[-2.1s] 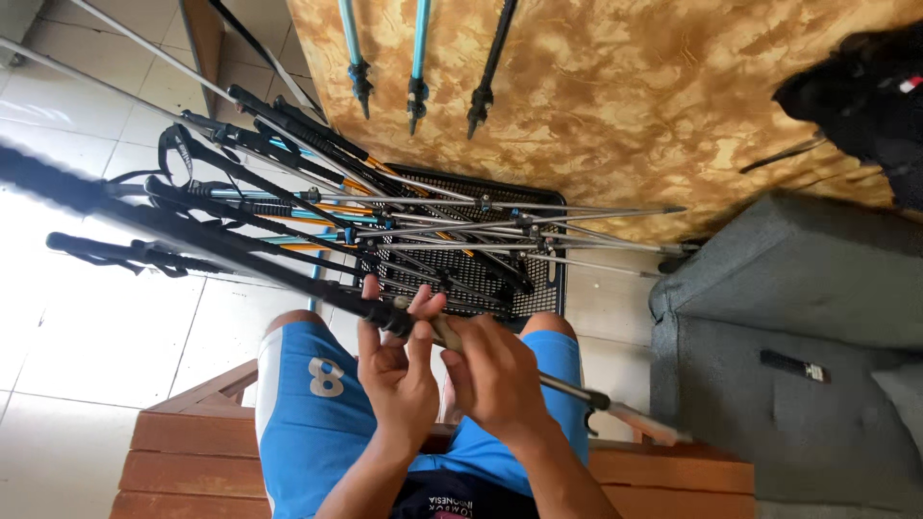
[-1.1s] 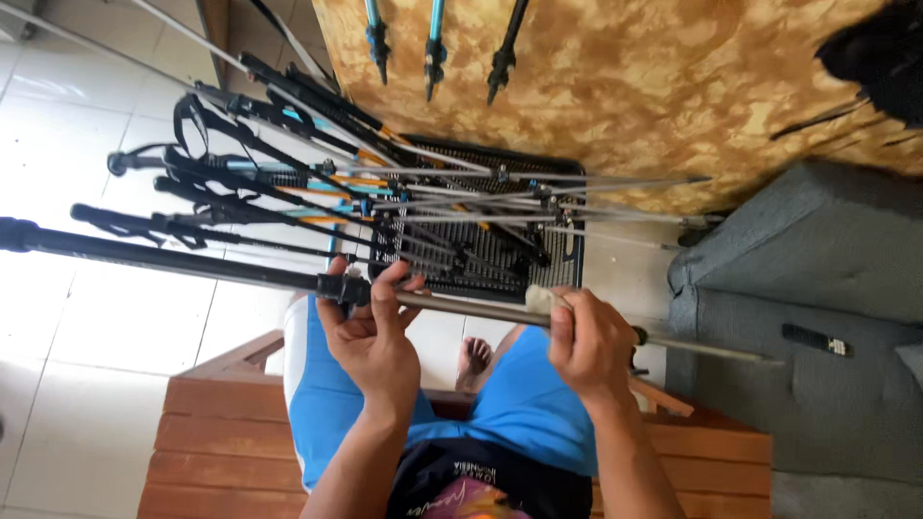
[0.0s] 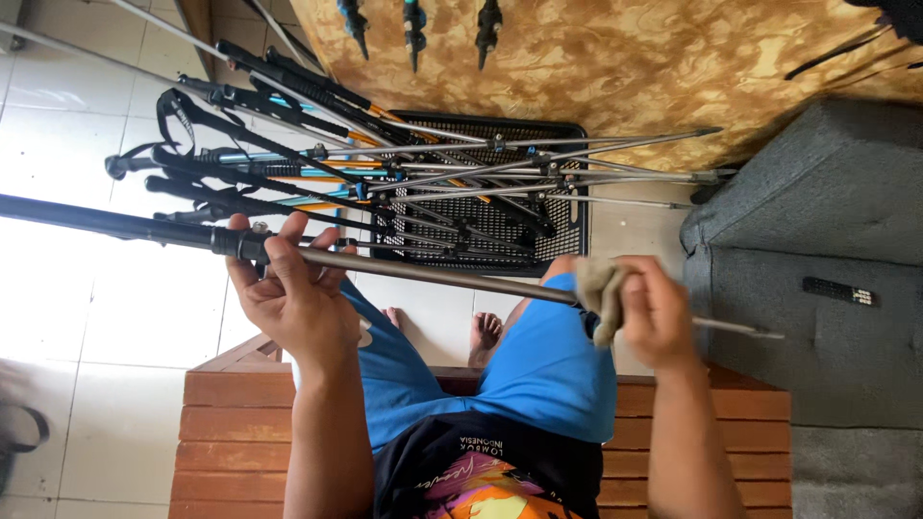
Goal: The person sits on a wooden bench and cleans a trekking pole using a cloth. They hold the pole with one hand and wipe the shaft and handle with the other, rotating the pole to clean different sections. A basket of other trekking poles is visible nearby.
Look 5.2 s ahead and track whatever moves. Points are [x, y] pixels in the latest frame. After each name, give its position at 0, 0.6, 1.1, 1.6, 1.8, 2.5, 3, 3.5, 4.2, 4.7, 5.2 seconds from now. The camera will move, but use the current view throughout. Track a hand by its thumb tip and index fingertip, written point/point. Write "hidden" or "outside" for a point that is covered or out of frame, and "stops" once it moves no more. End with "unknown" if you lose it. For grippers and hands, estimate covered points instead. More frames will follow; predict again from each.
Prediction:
black and silver trekking pole: [382, 268] [378, 278] [336, 275] [296, 284] [270, 293] [242, 259] [222, 281] [203, 300] [188, 298] [199, 256] [182, 257]
small khaki cloth: [601, 296] [560, 327] [530, 325] [512, 335] [501, 332] [482, 320] [515, 289] [453, 311] [453, 315] [451, 330] [486, 296]
left hand: [275, 246]/[240, 222] [278, 242]/[239, 223] [426, 298]/[395, 266] [398, 300]/[416, 306] [391, 296]/[403, 310] [346, 295]/[368, 282] [361, 292]/[386, 312] [352, 306]/[377, 327] [369, 320]/[380, 338] [359, 290]/[377, 316] [361, 300]/[374, 320]
right hand: [644, 275]/[615, 269] [543, 327]/[548, 308] [509, 331]/[518, 308] [486, 348]/[493, 312] [488, 362]/[494, 309] [474, 335]/[465, 302] [543, 278]/[515, 269] [456, 307]/[456, 320] [450, 301]/[463, 332] [438, 332]/[427, 309] [504, 292]/[477, 255]

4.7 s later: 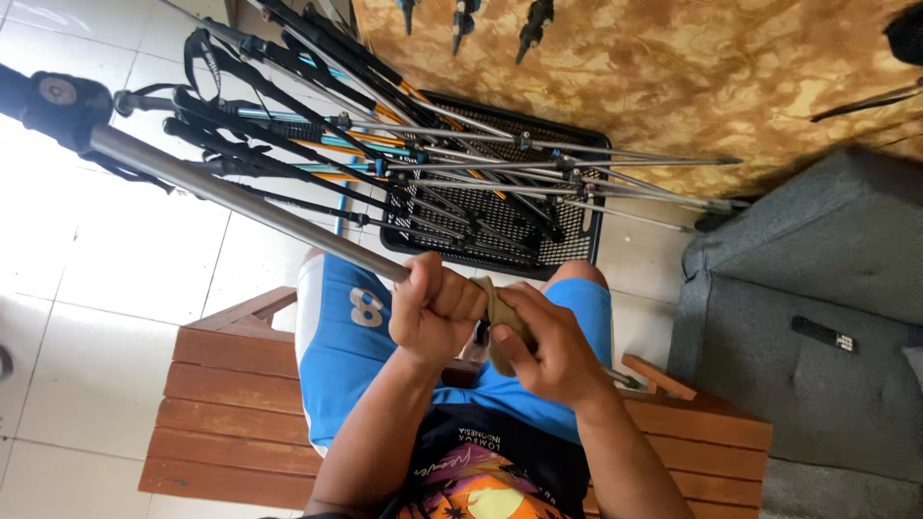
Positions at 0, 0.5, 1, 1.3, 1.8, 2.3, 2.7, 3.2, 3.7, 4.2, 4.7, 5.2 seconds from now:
black and silver trekking pole: [257, 209] [241, 208] [252, 177] [241, 193] [242, 228] [269, 210] [265, 207] [242, 211] [259, 204] [249, 204] [257, 201] [239, 232]
small khaki cloth: [505, 323] [542, 293] [505, 312] [506, 304] [507, 348] [531, 327] [537, 324] [536, 331] [531, 331] [539, 336] [559, 331] [538, 348]
left hand: [416, 270]/[425, 298] [422, 280]/[424, 302] [416, 280]/[427, 300] [413, 268]/[426, 290] [429, 272]/[433, 297] [418, 269]/[436, 298] [417, 268]/[434, 294] [414, 277]/[432, 305] [413, 269]/[432, 299] [412, 275]/[433, 303] [410, 271]/[429, 302] [391, 273]/[421, 298]
right hand: [493, 323]/[481, 298] [567, 292]/[534, 250] [512, 289]/[505, 314] [498, 318]/[504, 285] [503, 364]/[502, 347] [525, 352]/[513, 319] [514, 335]/[508, 309] [529, 347]/[507, 333] [516, 334]/[502, 311] [536, 344]/[519, 323] [547, 317]/[535, 301] [515, 358]/[518, 320]

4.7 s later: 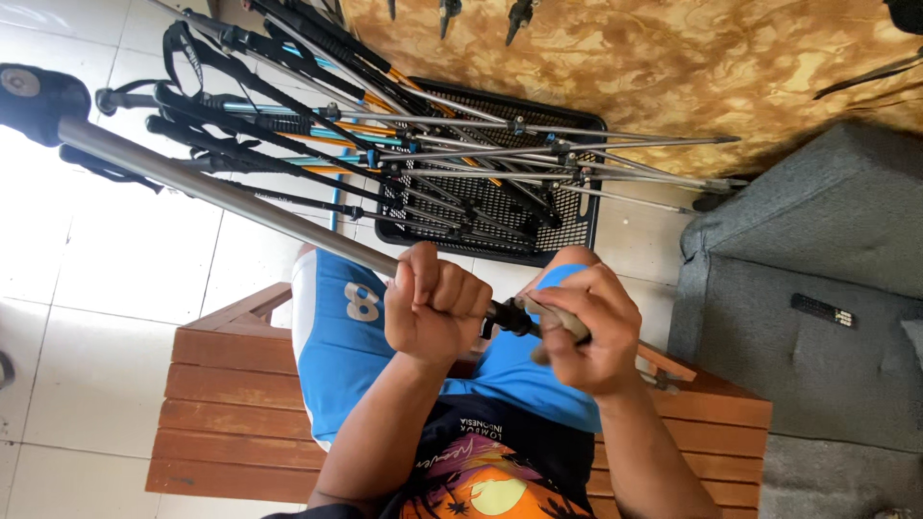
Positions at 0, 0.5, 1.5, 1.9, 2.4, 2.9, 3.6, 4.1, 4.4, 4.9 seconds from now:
black and silver trekking pole: [238, 202] [221, 234] [231, 222] [238, 220] [254, 201] [272, 193] [256, 185] [255, 178] [249, 178] [249, 151]
small khaki cloth: [557, 324] [536, 343] [546, 322] [553, 329] [582, 357] [571, 334] [563, 319] [542, 325] [538, 315] [519, 314]
left hand: [402, 268]/[423, 298] [382, 270]/[415, 294] [397, 273]/[425, 299] [405, 279]/[431, 304] [409, 278]/[436, 305] [398, 273]/[431, 299] [387, 263]/[420, 292] [401, 260]/[427, 290] [375, 249]/[437, 281] [371, 244]/[428, 258]
right hand: [544, 311]/[531, 294] [513, 353]/[514, 313] [525, 328]/[520, 304] [553, 355]/[531, 333] [582, 371]/[557, 339] [565, 344]/[545, 324] [559, 336]/[535, 297] [534, 346]/[513, 317] [519, 322]/[504, 294] [498, 308]/[489, 290]

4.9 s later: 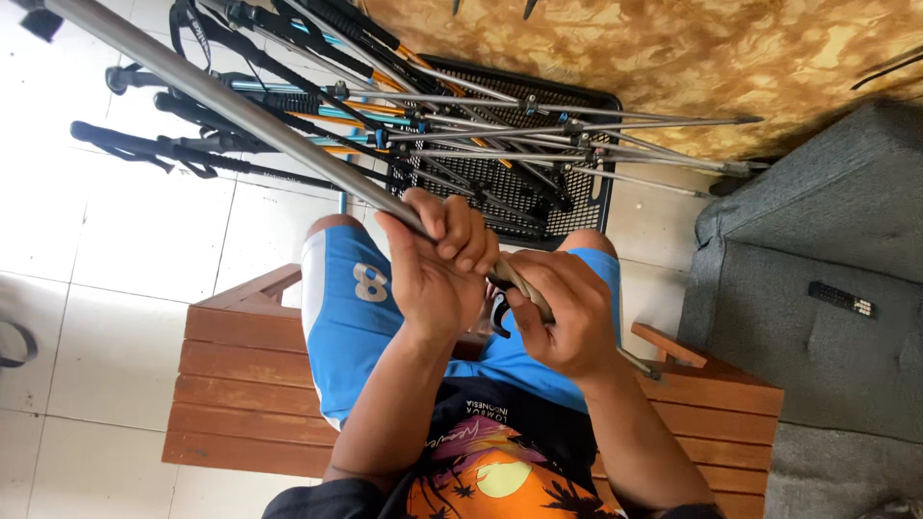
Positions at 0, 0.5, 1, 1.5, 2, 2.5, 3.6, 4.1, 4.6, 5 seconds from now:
black and silver trekking pole: [252, 120] [236, 121] [282, 107] [236, 123] [238, 118] [251, 125] [247, 115] [251, 119] [253, 121] [239, 101]
small khaki cloth: [526, 291] [531, 291] [583, 289] [521, 282] [557, 277] [578, 295] [553, 291] [538, 285] [539, 297] [535, 284]
left hand: [377, 218]/[435, 233] [401, 228]/[448, 226] [397, 220]/[441, 210] [399, 223]/[440, 212] [418, 227]/[456, 211] [393, 226]/[455, 220] [394, 237]/[455, 248] [388, 238]/[446, 249] [387, 238]/[449, 247] [390, 217]/[447, 187]
right hand: [505, 285]/[496, 266] [526, 284]/[511, 266] [594, 284]/[565, 263] [502, 292]/[492, 284] [554, 267]/[536, 249] [565, 275]/[545, 269] [520, 294]/[523, 285] [498, 282]/[504, 286] [494, 295]/[511, 298] [507, 276]/[500, 282]

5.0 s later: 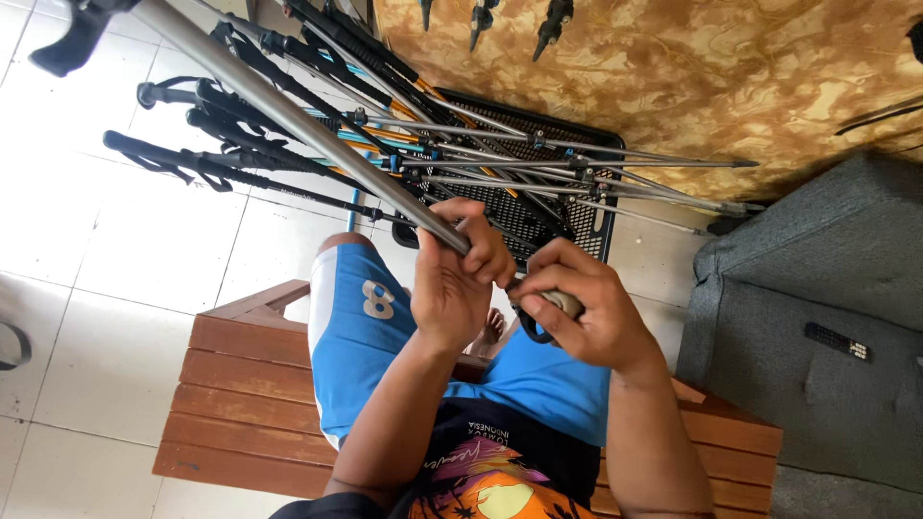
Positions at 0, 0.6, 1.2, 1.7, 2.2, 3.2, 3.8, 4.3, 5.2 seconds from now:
black and silver trekking pole: [296, 121] [298, 136] [320, 134] [315, 159] [310, 174] [285, 154] [273, 179] [270, 195] [290, 199]
small khaki cloth: [552, 301] [539, 302] [578, 285] [574, 301] [561, 310] [539, 307] [539, 305] [532, 285] [554, 310]
left hand: [420, 232]/[475, 208] [441, 244]/[475, 235] [452, 241]/[487, 221] [447, 254]/[489, 236] [451, 268]/[486, 257] [428, 254]/[446, 247] [420, 260]/[446, 245] [418, 260]/[442, 241] [391, 261]/[456, 273]
right hand: [527, 293]/[519, 299] [505, 291]/[517, 289] [546, 266]/[553, 272] [537, 292]/[547, 292] [525, 296]/[532, 299] [510, 315]/[514, 310] [533, 307]/[528, 300] [499, 303]/[522, 260] [518, 308]/[526, 283]

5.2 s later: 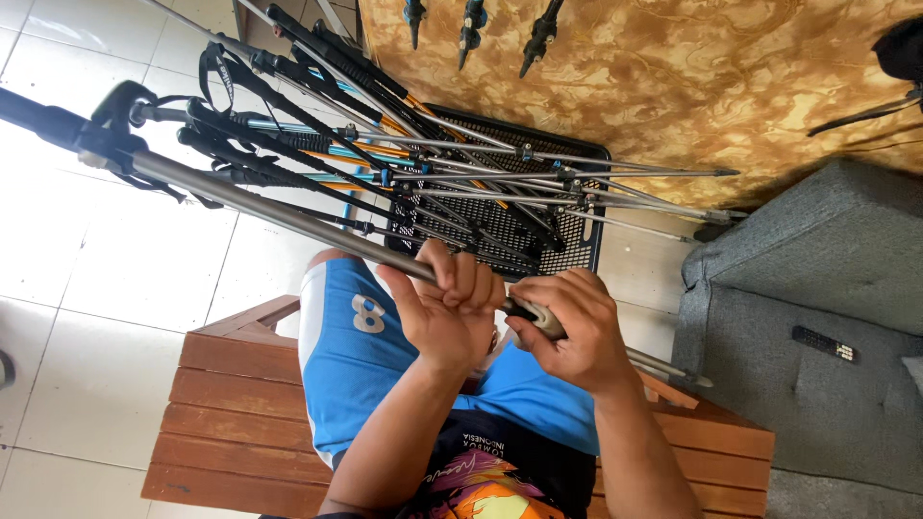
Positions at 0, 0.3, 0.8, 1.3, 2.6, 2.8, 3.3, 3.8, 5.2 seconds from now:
black and silver trekking pole: [281, 216] [269, 222] [267, 236] [271, 235] [279, 246] [289, 233] [283, 223] [265, 205] [262, 204]
small khaki cloth: [541, 319] [533, 317] [539, 317] [540, 325] [547, 325] [557, 345] [541, 353] [561, 351] [530, 337]
left hand: [381, 275]/[445, 285] [376, 275]/[438, 285] [378, 280]/[442, 281] [375, 288]/[452, 291] [382, 286]/[448, 307] [386, 284]/[449, 305] [397, 272]/[453, 288] [387, 289]/[459, 312] [386, 284]/[443, 302]
right hand: [507, 317]/[514, 294] [509, 308]/[513, 307] [513, 324]/[521, 286] [509, 324]/[508, 292] [525, 358]/[517, 327] [544, 377]/[524, 346] [497, 402]/[526, 301] [519, 371]/[527, 328] [492, 340]/[529, 334]

